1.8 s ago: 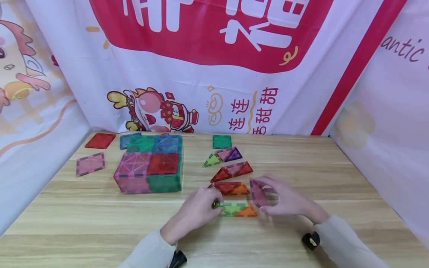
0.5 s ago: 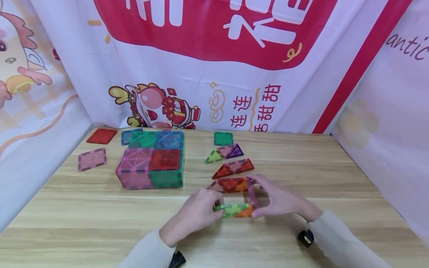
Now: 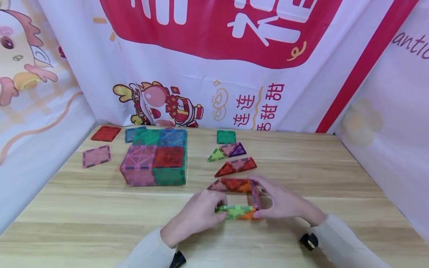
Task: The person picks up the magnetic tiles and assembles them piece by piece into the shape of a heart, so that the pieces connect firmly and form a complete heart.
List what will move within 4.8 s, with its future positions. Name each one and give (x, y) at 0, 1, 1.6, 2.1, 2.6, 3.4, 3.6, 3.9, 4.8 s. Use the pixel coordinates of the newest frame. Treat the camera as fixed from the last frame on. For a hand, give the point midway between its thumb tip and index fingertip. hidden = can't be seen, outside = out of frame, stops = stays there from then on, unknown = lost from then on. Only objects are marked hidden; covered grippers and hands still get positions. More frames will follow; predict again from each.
pink square magnetic tile: (97, 156) (97, 156) (102, 157) (101, 168) (119, 162) (236, 183) (241, 191) (247, 196) (238, 194)
left hand: (224, 211) (106, 148) (105, 155) (104, 161) (127, 161) (234, 188) (238, 194) (241, 197) (238, 169)

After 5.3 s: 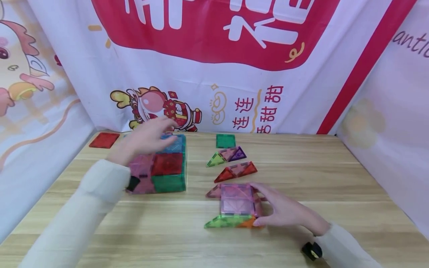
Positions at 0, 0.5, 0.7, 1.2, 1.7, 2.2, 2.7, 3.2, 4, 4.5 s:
blue square magnetic tile: (132, 140) (132, 140) (132, 140) (135, 140) (126, 149) (124, 152) (104, 151) (134, 165) (206, 205) (211, 205)
left hand: (175, 133) (124, 133) (127, 139) (136, 143) (126, 149) (127, 150) (106, 148) (138, 163) (207, 201) (211, 202)

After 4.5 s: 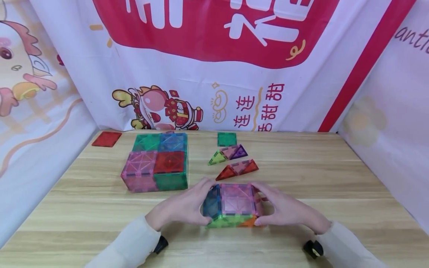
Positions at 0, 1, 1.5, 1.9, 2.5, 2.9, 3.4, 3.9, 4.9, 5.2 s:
pink square magnetic tile: (258, 203) (258, 203) (267, 205) (285, 197) (288, 197) stops
green and orange tile trapezoid: (235, 221) (235, 221) (241, 216) (258, 197) (265, 190) stops
pink square magnetic tile: (237, 199) (238, 199) (245, 193) hidden hidden hidden hidden hidden hidden hidden
blue square magnetic tile: (212, 203) (214, 203) (219, 198) (229, 193) (236, 195) stops
multicolored magnetic tile box: (157, 162) (157, 162) (157, 162) (157, 162) (157, 162) (157, 162) (157, 162) (157, 161) (146, 173) (146, 173)
left hand: (212, 199) (216, 201) (224, 196) (237, 187) (244, 185) (231, 173) (175, 148) (128, 151) (122, 159) (118, 156)
right hand: (247, 199) (241, 200) (251, 195) (266, 184) (271, 180) (268, 170) (224, 152) (179, 157) (149, 196) (152, 196)

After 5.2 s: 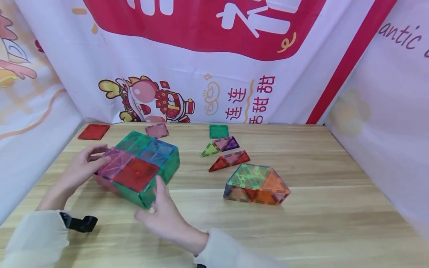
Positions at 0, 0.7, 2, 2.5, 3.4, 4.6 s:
pink square magnetic tile: (281, 185) hidden (265, 209) (237, 221) (189, 217) (139, 208)
green and orange tile trapezoid: (257, 179) (257, 179) (248, 189) (235, 191) (198, 189) (153, 182)
pink square magnetic tile: hidden hidden hidden (251, 191) (213, 196) (170, 193)
blue square magnetic tile: (229, 189) (229, 189) (224, 181) hidden hidden hidden
left hand: (108, 150) (163, 158) (232, 191) (214, 185) (175, 217) (125, 211)
right hand: (144, 189) (239, 143) (251, 174) (241, 185) (206, 186) (163, 182)

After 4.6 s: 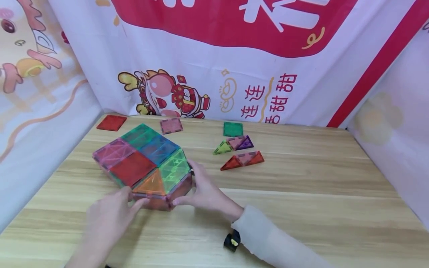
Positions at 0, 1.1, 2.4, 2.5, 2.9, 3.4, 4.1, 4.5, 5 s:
pink square magnetic tile: (150, 203) (139, 205) stops
pink square magnetic tile: (181, 190) (170, 195) stops
red and pink tile trapezoid: (243, 160) (246, 160) (223, 187) (222, 190) (216, 199) (215, 201) (215, 201) (215, 196) (220, 188)
green square magnetic tile: (233, 130) (233, 130) (233, 130) (233, 130) (233, 130) (233, 130) (241, 129) (257, 122) (272, 143)
left hand: (137, 204) (226, 156) (213, 191) (210, 195) (207, 203) (203, 206) (203, 205) (202, 201) (209, 196)
right hand: (174, 178) (250, 149) (232, 166) (233, 155) (239, 126) (233, 130) (240, 127) (258, 118) (273, 140)

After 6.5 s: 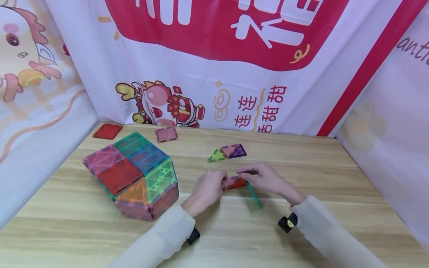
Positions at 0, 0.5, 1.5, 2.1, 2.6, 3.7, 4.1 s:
pink square magnetic tile: (166, 135) (166, 135) hidden hidden (175, 132) (189, 134) (199, 123)
left hand: (220, 184) (222, 178) (189, 117) (177, 129) (172, 136) (184, 139) (196, 124)

